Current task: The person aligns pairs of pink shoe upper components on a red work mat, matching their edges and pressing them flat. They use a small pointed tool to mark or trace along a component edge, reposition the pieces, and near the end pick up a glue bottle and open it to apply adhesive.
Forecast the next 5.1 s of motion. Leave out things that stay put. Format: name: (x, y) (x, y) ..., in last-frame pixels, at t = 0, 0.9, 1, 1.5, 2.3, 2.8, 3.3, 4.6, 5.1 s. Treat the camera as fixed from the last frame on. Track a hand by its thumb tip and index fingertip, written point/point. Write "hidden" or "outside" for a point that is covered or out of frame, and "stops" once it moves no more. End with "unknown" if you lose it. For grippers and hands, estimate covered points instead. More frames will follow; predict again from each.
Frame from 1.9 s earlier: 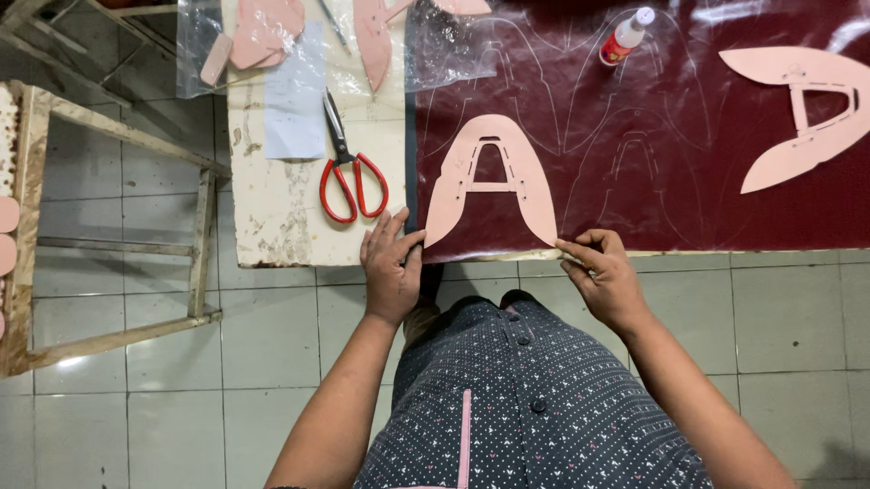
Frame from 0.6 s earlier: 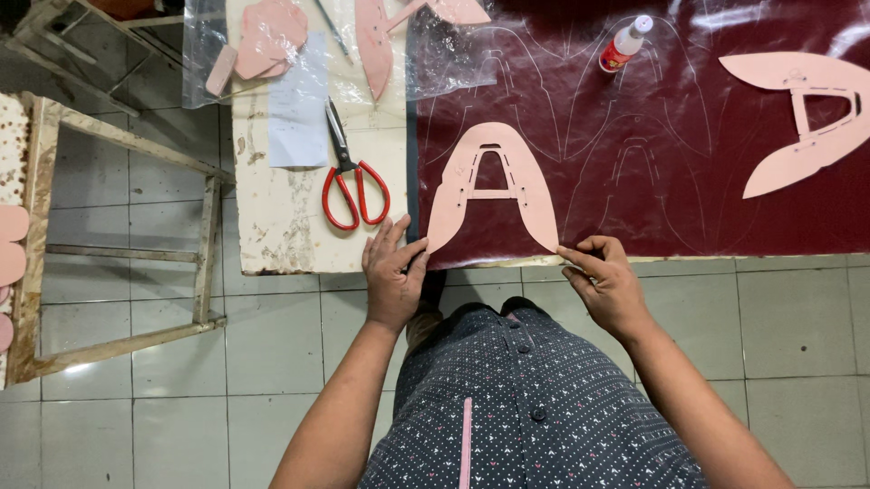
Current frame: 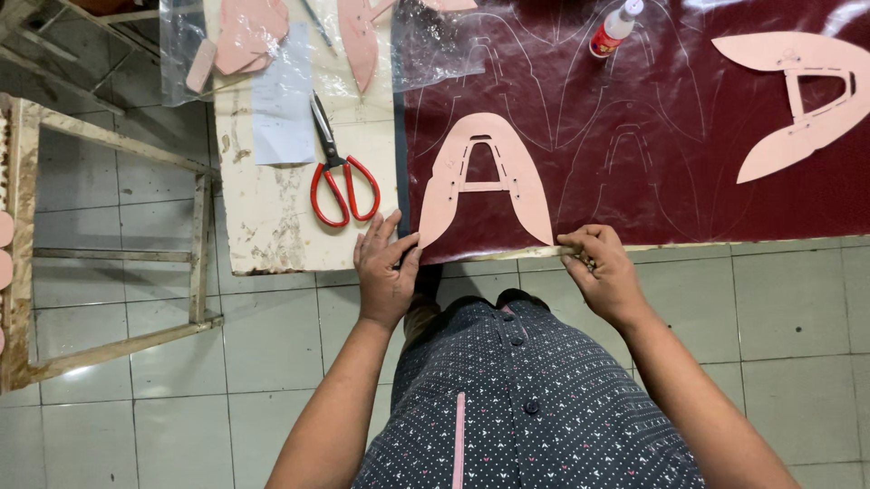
left hand: (421, 250)/(421, 238) (422, 250)/(422, 238) (422, 249)/(422, 237) (421, 249)/(420, 236) (420, 250)/(420, 235) (418, 248)/(422, 235) (417, 249)/(422, 236) (524, 271)/(526, 210) (521, 272)/(520, 205)
right hand: (565, 260)/(561, 239) (565, 261)/(555, 235) (567, 260)/(559, 234) (565, 260)/(559, 242) (563, 263)/(554, 240) (562, 263)/(554, 240) (563, 264)/(554, 240) (573, 242)/(578, 231) (558, 249)/(572, 234)

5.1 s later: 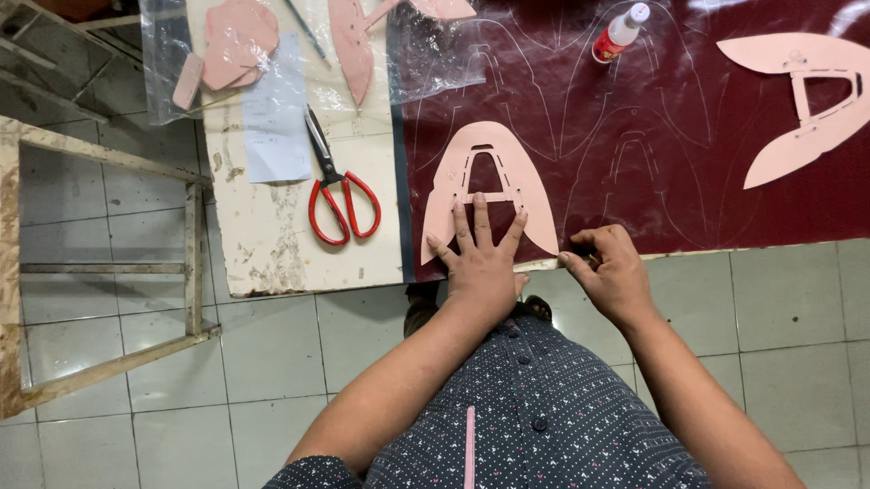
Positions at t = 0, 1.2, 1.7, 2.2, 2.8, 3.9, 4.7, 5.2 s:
clear plastic bag with pink patterns: (313, 52) (313, 52) (313, 52) (313, 52) (313, 52) outside outside outside
thin pointed wooden stick: (587, 253) (573, 258) (574, 257) (573, 254) (583, 257) hidden (657, 107) hidden
right hand: (562, 256)/(576, 241) (567, 261)/(556, 235) (567, 257)/(557, 231) (568, 257)/(559, 229) (570, 260)/(568, 226) (639, 107)/(666, 77) (639, 122)/(659, 88) (636, 36)/outside

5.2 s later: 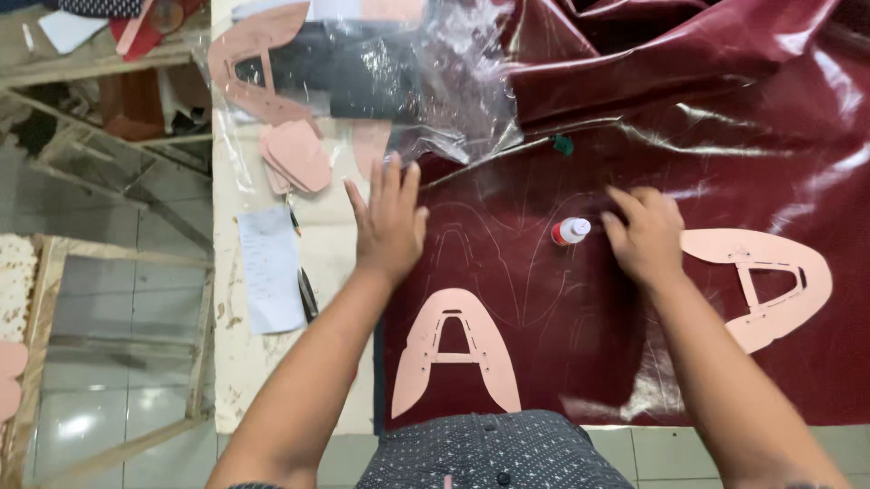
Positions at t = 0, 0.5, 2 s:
white glue bottle with red label: (571, 231) (571, 231) (495, 339)
small teal bottle cap: (563, 144) (605, 188) (528, 338)
left hand: (428, 215)/(419, 173) (479, 337)/(473, 312) (491, 349)/(506, 321)
right hand: (598, 209)/(603, 179) (602, 198)/(609, 195) (532, 342)/(527, 322)

